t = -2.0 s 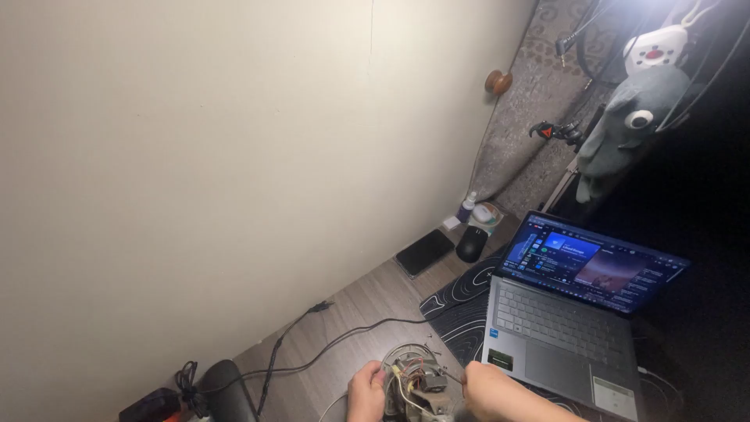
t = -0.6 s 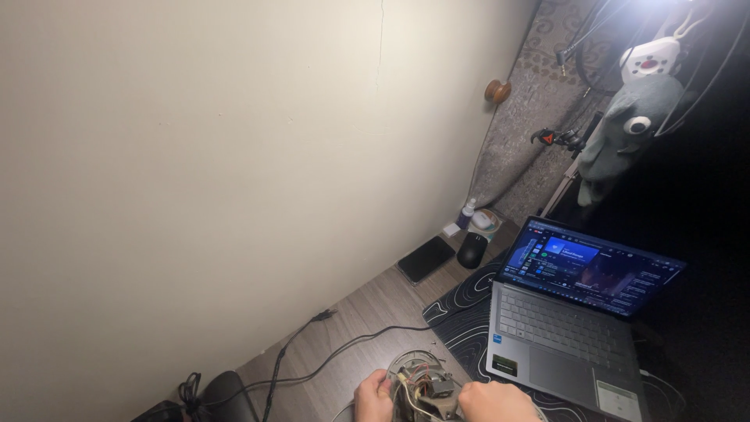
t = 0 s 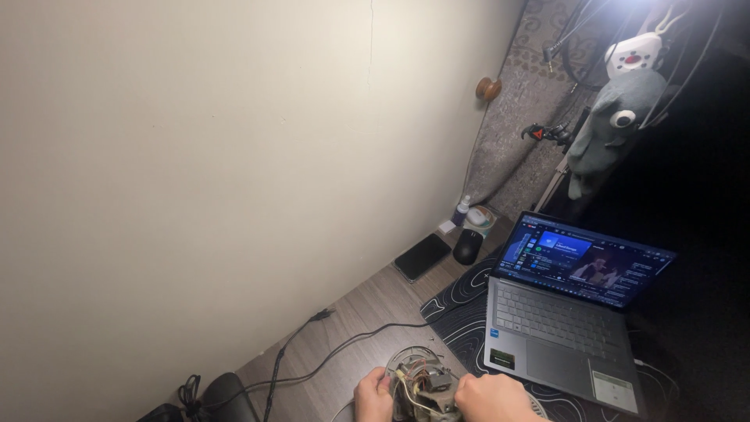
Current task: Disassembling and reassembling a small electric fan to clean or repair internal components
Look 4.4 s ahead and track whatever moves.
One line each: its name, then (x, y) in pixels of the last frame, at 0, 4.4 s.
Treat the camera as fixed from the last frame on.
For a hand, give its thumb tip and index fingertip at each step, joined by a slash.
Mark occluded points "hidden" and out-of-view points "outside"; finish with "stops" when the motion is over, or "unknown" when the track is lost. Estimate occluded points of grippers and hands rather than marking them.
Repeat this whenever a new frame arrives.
small electric fan body with motor: (423, 393) (410, 418)

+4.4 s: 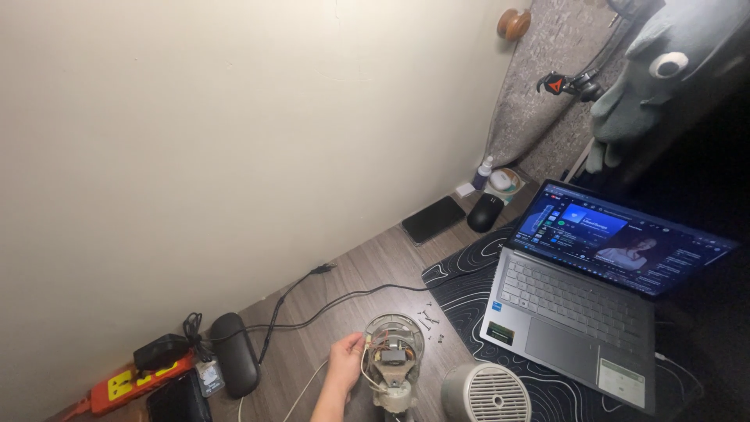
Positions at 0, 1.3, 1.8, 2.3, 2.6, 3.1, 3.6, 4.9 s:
small electric fan body with motor: (394, 373) hidden hidden (378, 341) (377, 336) (386, 337) (386, 345) (397, 385)

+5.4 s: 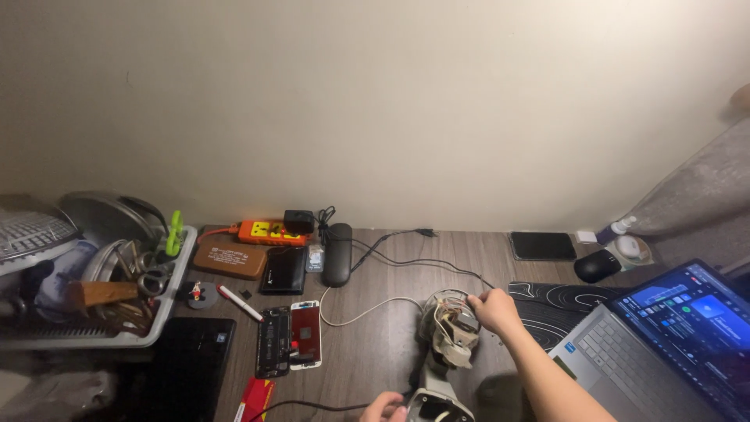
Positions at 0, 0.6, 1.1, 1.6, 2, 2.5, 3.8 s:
yellow-handled screwdriver: hidden hidden outside (486, 412) (481, 407) (477, 405) (457, 385)
left hand: (409, 407)/(408, 397) (434, 389)/(439, 393) (435, 384)/(440, 391) (440, 402)/(440, 389) (447, 400)/(440, 390) (447, 400)/(442, 391) (439, 399)/(438, 391)
right hand: (470, 297)/(477, 309) (486, 300)/(484, 307) outside/(535, 377) outside/(488, 419) outside/(478, 409) (487, 419)/(477, 408) (475, 418)/(470, 418)

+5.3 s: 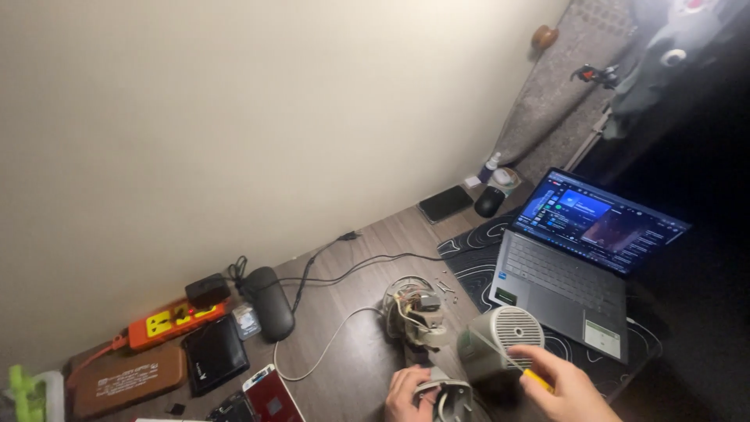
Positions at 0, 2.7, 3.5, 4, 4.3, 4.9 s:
small electric fan body with motor: (418, 338) hidden hidden (425, 371) stops
beige vented motor cover: (502, 342) (447, 323) (430, 316) stops
right hand: (525, 379)/(508, 352) (477, 348)/(480, 293) (443, 364)/(457, 287) (435, 363)/(453, 288) stops

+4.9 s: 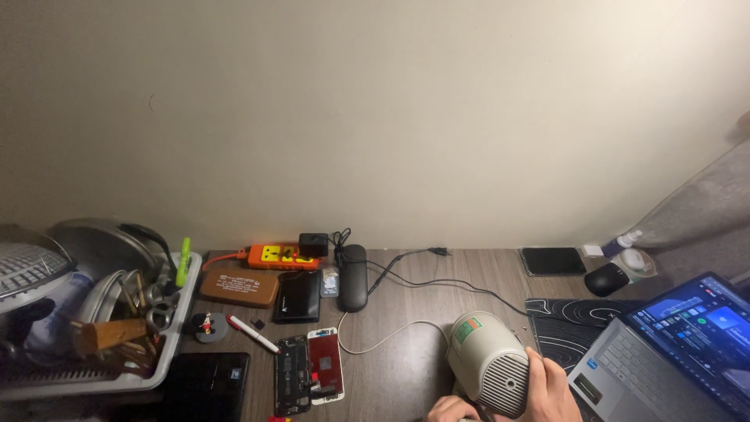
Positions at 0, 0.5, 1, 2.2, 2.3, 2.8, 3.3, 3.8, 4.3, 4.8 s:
small electric fan body with motor: (471, 410) (473, 412) outside outside stops
beige vented motor cover: (489, 362) (488, 358) (492, 361) (512, 372) stops
yellow-handled screwdriver: hidden hidden hidden outside outside outside outside outside (558, 421) hidden
left hand: (484, 415)/outside (483, 417)/(479, 420) (482, 389)/(455, 409) (500, 397)/(469, 420) stops
right hand: (483, 411)/(530, 349) (489, 414)/(526, 348) (501, 417)/(532, 348) outside outside outside outside outside outside outside

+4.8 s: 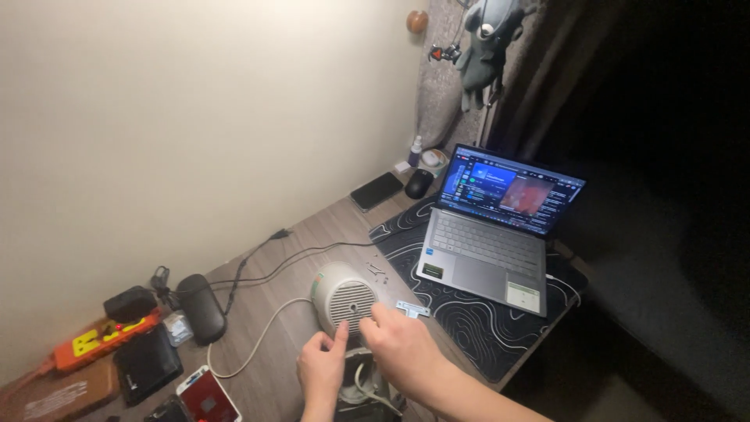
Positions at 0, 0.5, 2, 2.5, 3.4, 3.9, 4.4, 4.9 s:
right hand: (382, 336)/(380, 340) (375, 334)/(372, 338) (381, 325)/(387, 331) (379, 328)/(385, 333) (380, 327)/(384, 334) (368, 318)/(381, 327) (383, 329)/(369, 321) (381, 318)/(380, 321)

